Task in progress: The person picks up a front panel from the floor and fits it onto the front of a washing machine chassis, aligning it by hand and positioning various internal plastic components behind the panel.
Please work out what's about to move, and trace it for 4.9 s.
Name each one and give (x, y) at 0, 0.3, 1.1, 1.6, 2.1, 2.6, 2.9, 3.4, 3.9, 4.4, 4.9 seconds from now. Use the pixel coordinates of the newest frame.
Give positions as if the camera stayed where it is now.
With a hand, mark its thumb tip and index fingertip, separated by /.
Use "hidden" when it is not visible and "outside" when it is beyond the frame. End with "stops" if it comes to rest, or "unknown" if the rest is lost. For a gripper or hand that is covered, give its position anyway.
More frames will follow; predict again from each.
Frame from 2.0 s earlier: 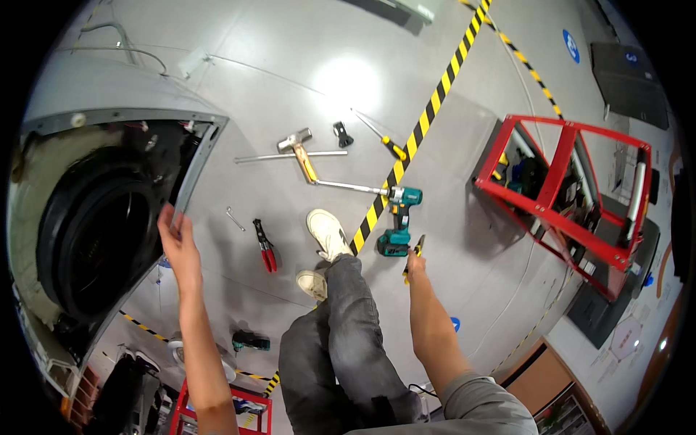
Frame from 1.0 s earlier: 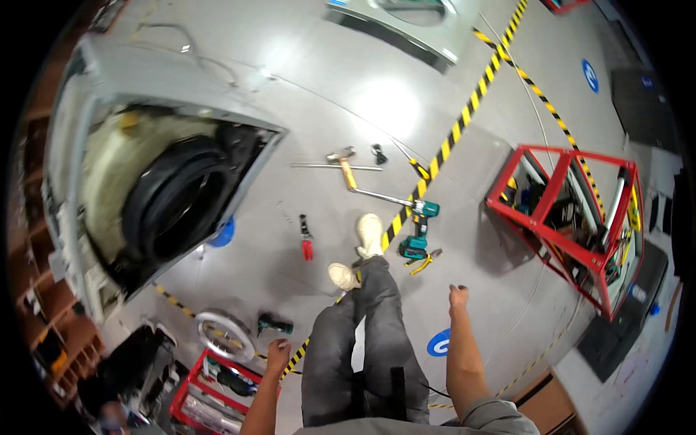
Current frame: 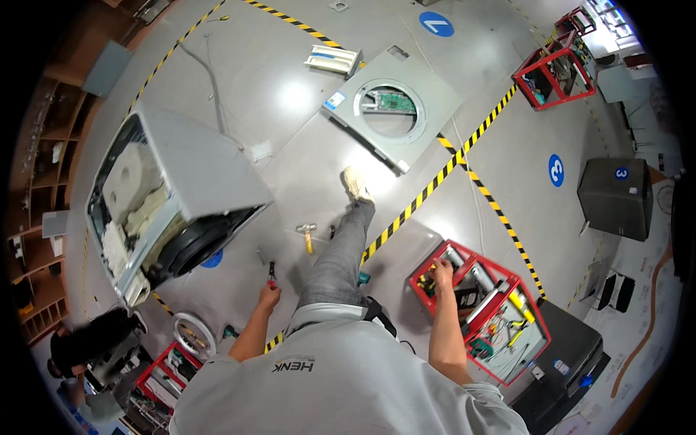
grey washing machine front panel: (391, 109) (391, 109) (391, 109) (388, 114) (387, 116) (395, 92) (401, 44) outside outside (394, 192) (388, 279)
left hand: (279, 289)/(277, 289) (316, 216)/(311, 219) (342, 111)/(331, 112) (351, 78)/(338, 84) (351, 78)/(335, 87) (360, 48)/(343, 58) outside unknown
right hand: (435, 258)/(435, 259) (462, 225)/(459, 227) (478, 156)/(476, 162) (449, 138)/(441, 149) (444, 129)/(439, 142) (457, 120)/(450, 129) (465, 98)/(451, 102) outside outside (534, 126)/(514, 65) (419, 153)/(376, 155)

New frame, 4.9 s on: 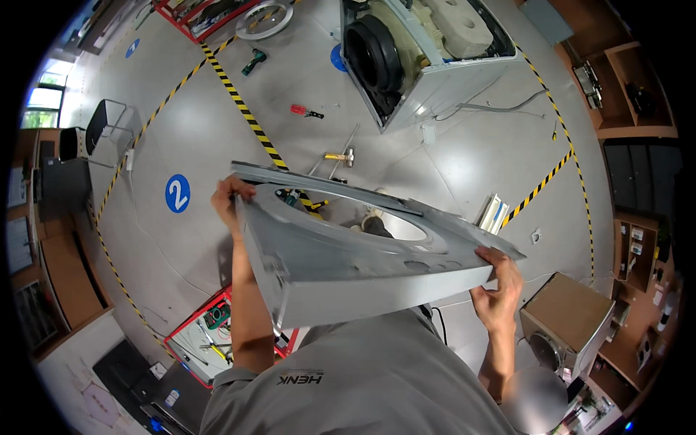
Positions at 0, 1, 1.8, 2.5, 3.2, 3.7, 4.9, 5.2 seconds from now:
grey washing machine front panel: (359, 245) (345, 66) (287, 23) outside (321, 9) (321, 11) (329, 8) (337, 7)
left hand: (219, 180)/(244, 195) (251, 12)/(252, 35) outside outside outside outside outside outside
right hand: (478, 282)/(486, 257) (421, 151)/(427, 131) (342, 83)/(359, 88) (315, 7)/outside (329, 2)/outside (329, 10)/(338, 5) (351, 28)/(360, 26) (361, 29)/(371, 26)

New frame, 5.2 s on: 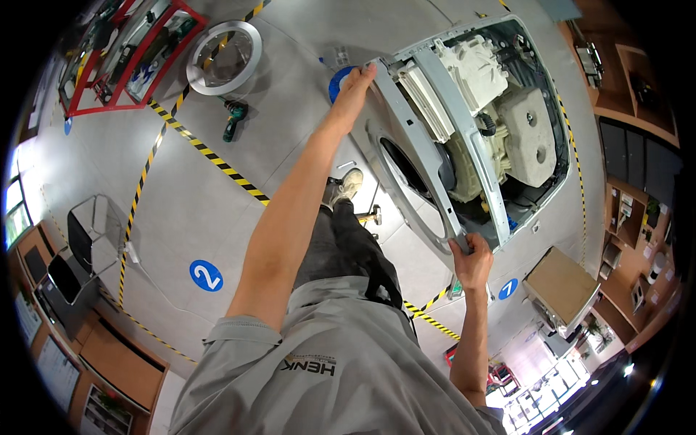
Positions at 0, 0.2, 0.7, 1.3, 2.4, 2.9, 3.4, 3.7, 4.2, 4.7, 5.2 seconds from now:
grey washing machine front panel: (408, 163) (414, 155) (424, 147) (406, 166) (336, 194) (341, 229) (397, 205) (423, 197) (425, 188) (432, 191) (426, 198)
left hand: (371, 67)/(372, 81) (380, 60)/(379, 75) (383, 58)/(377, 60) (385, 54)/(377, 59) (271, 102)/(288, 107) (246, 172)/(254, 174) (288, 107)/(302, 111) (308, 65)/(321, 71) (338, 41)/(346, 51) (346, 57)/(354, 64) (333, 62)/(343, 70)
right hand: (454, 243)/(467, 245) (460, 233)/(472, 235) (463, 219)/(473, 218) (461, 217)/(474, 220) (396, 264)/(405, 264) (398, 280)/(400, 278) (428, 255)/(435, 255) (446, 236)/(456, 233) (453, 219)/(457, 215) (450, 226)/(458, 224) (443, 233)/(451, 230)

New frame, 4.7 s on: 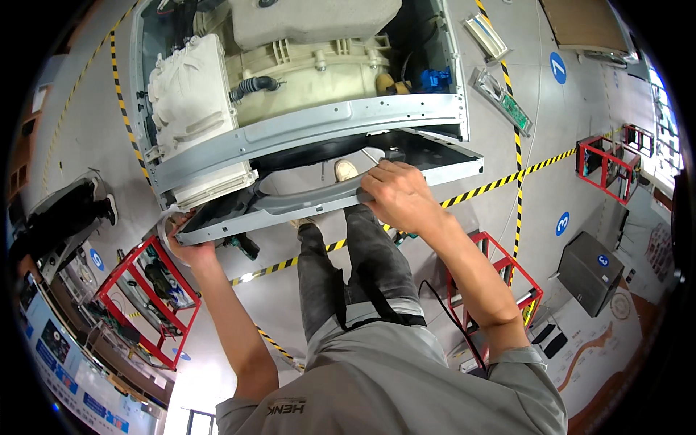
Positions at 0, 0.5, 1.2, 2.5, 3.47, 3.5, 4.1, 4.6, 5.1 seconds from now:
grey washing machine front panel: (326, 187) (332, 196) (329, 188) (339, 204) (337, 190) (336, 190) (281, 193) (261, 190) (256, 191)
left hand: (173, 228)/(180, 221) (176, 241)/(184, 231) (162, 225)/(170, 218) (157, 238)/(163, 228) (169, 218)/(176, 202) (170, 217)/(178, 201) (184, 209)/(188, 203) (178, 201)/(182, 197) (175, 204)/(174, 194)
right hand: (373, 196)/(374, 188) (376, 211)/(375, 204) (373, 192)/(372, 184) (364, 201)/(364, 194) (369, 182)/(373, 179) (370, 181)/(374, 179) (367, 184)/(366, 175) (368, 175)/(372, 165) (366, 175)/(372, 166)

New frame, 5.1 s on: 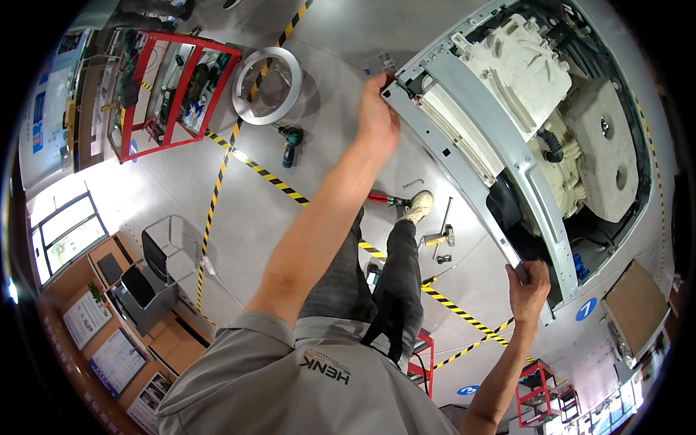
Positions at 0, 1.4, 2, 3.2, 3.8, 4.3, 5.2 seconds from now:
grey washing machine front panel: (465, 185) (446, 169) (445, 155) (446, 166) (452, 181) (455, 182) (449, 177)
left hand: (381, 78)/(393, 73) (409, 109)/(408, 78) (406, 106)/(402, 72) (403, 109)/(403, 82) (395, 101)/(397, 79) (395, 104)/(399, 82) (391, 96)/(395, 95)
right hand: (513, 269)/(525, 273) (515, 266)/(529, 267) (511, 261)/(524, 265) (509, 260)/(526, 272) (508, 256)/(531, 270) (514, 260)/(535, 273) (535, 263)/(554, 262)

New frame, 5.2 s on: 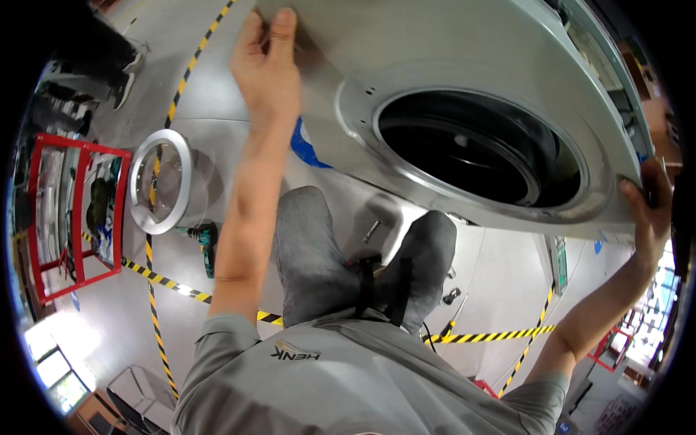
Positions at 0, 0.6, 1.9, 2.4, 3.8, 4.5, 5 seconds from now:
grey washing machine front panel: (462, 120) (498, 132) (427, 146) (421, 154) (423, 208) (378, 213) (377, 213)
left hand: (288, 12)/(294, 19) (287, 19)/(296, 11) (269, 24)/(284, 13) (304, 110)/(241, 78) (260, 161)/(290, 135) (233, 182)/(276, 177) (204, 194)/(264, 187)
right hand: (625, 185)/(639, 163) (597, 190)/(614, 171) (633, 181)/(648, 161) (665, 204)/(671, 200) (631, 243)/(616, 254) (589, 276)/(570, 290) (579, 283)/(560, 297)

